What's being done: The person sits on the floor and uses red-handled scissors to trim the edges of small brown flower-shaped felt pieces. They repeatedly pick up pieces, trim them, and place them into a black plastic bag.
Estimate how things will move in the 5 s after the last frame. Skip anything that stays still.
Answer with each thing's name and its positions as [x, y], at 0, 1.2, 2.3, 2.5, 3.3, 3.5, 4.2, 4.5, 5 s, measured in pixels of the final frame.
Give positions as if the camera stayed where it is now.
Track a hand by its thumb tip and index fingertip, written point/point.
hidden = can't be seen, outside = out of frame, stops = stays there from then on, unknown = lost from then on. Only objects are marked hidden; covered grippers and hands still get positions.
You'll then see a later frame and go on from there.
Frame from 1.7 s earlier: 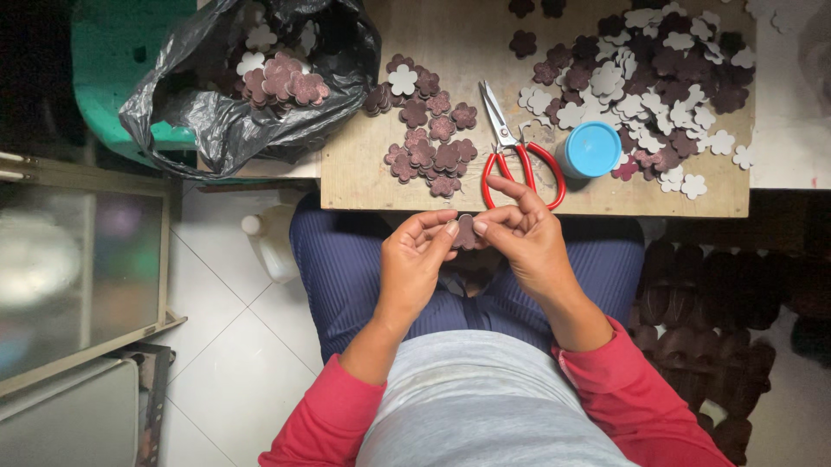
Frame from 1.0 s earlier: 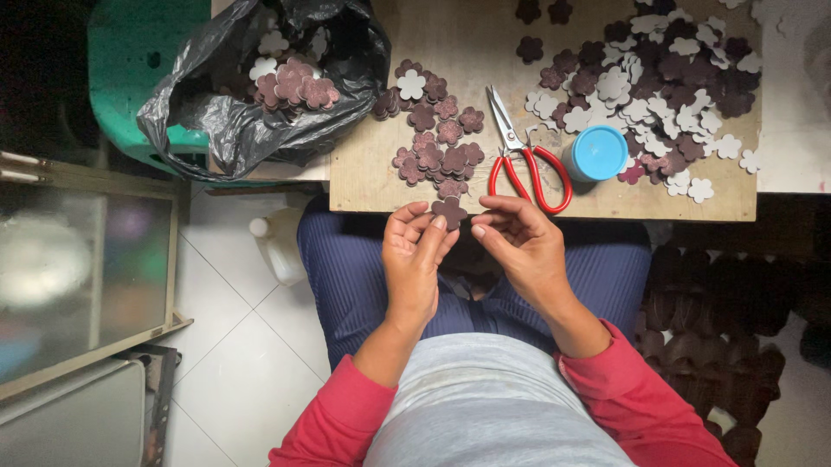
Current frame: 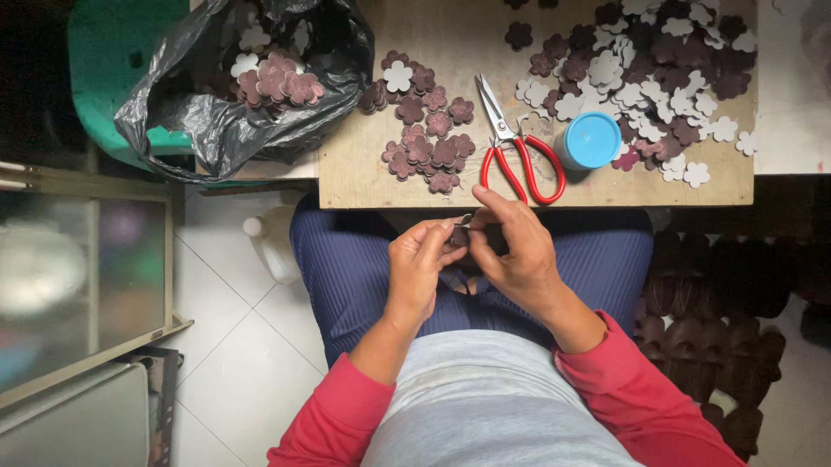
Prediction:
brown flower-shaped felt piece: [461, 224] [446, 223] [548, 167] [547, 170] [467, 186] hidden hidden hidden hidden
brown flower-shaped felt piece with white back: [464, 219] [510, 162] [510, 162] [510, 162] [510, 162] [510, 162] [510, 159] [503, 163] [502, 167]
round blue plastic lid: [593, 140] [593, 140] [637, 139] [641, 144] stops
left hand: [446, 224]/[461, 222] [427, 214]/[440, 216] [539, 147]/[553, 151] [537, 149]/[550, 155] [459, 179]/[457, 163] [462, 180]/[458, 164] [514, 167]/[509, 149] [508, 170]/[502, 158] [518, 179]/[505, 159]
right hand: [477, 229]/[480, 187] [528, 171]/[558, 123] [661, 134]/[667, 98] [674, 131]/[725, 90] [566, 177]/[590, 155] [571, 182]/[600, 162] [626, 191]/[615, 182] [632, 203]/[603, 184] [558, 177]/[588, 148]

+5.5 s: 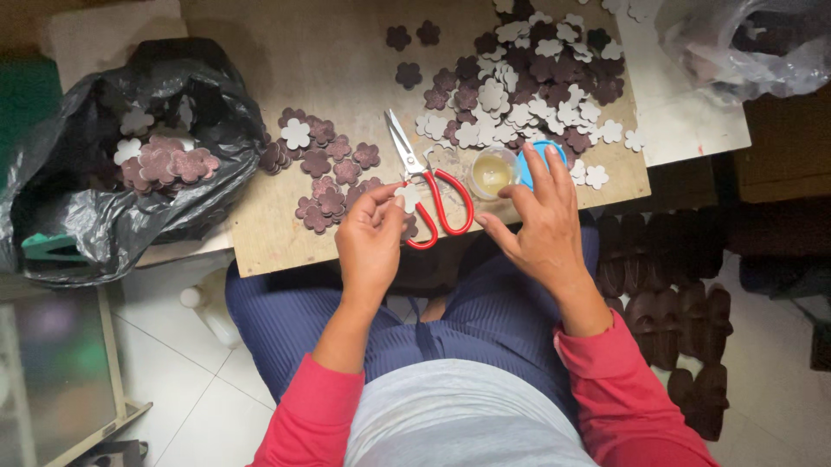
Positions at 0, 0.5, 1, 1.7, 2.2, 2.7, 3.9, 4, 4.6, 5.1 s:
brown flower-shaped felt piece: [408, 227] [408, 227] [408, 227] [408, 227] [404, 225] [398, 216] [410, 270] stops
brown flower-shaped felt piece with white back: [409, 197] [433, 233] [438, 248] [437, 252] [444, 252] [444, 222] [430, 270] [429, 270] stops
left hand: [400, 199]/[400, 190] [418, 239]/[419, 207] [421, 249]/[424, 215] [416, 251]/[425, 220] [399, 249]/[395, 233] [401, 227]/[390, 210] [382, 265]/[406, 242] stops
right hand: [483, 217]/[507, 195] [482, 263]/[464, 243] [461, 262]/[441, 243] [467, 257]/[494, 212] [464, 258]/[496, 198] [465, 226]/[485, 171] [448, 265]/[455, 206] [447, 266]/[454, 205] stops

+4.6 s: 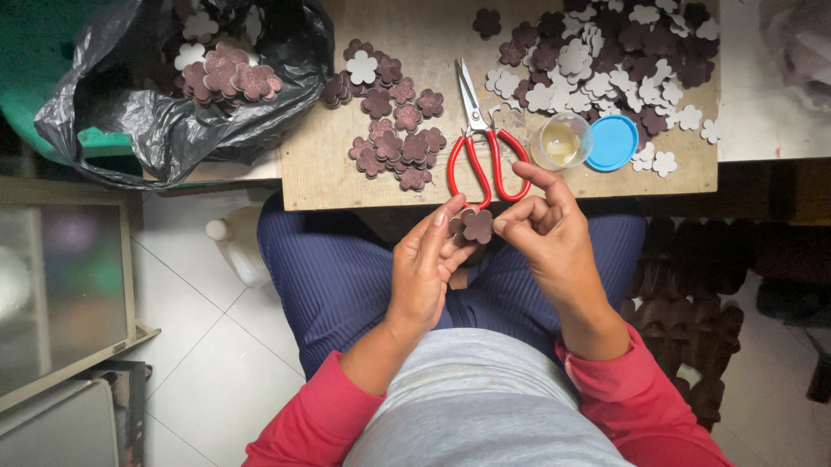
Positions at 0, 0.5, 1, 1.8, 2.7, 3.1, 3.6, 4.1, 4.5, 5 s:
left hand: [436, 217]/[461, 197] [438, 217]/[462, 199] [441, 220]/[464, 203] [447, 218]/[468, 203] [464, 233]/[460, 202] [469, 240]/[448, 196] [466, 238]/[453, 201] [466, 237]/[454, 200] [469, 236]/[459, 203] [463, 233]/[458, 205]
right hand: [501, 223]/[518, 168] [496, 227]/[513, 170] [496, 228]/[512, 171] [490, 229]/[505, 171] [484, 241]/[506, 178] [485, 234]/[508, 176] [488, 235]/[511, 175] [487, 236]/[510, 174] [487, 238]/[510, 173] [499, 218]/[519, 165]

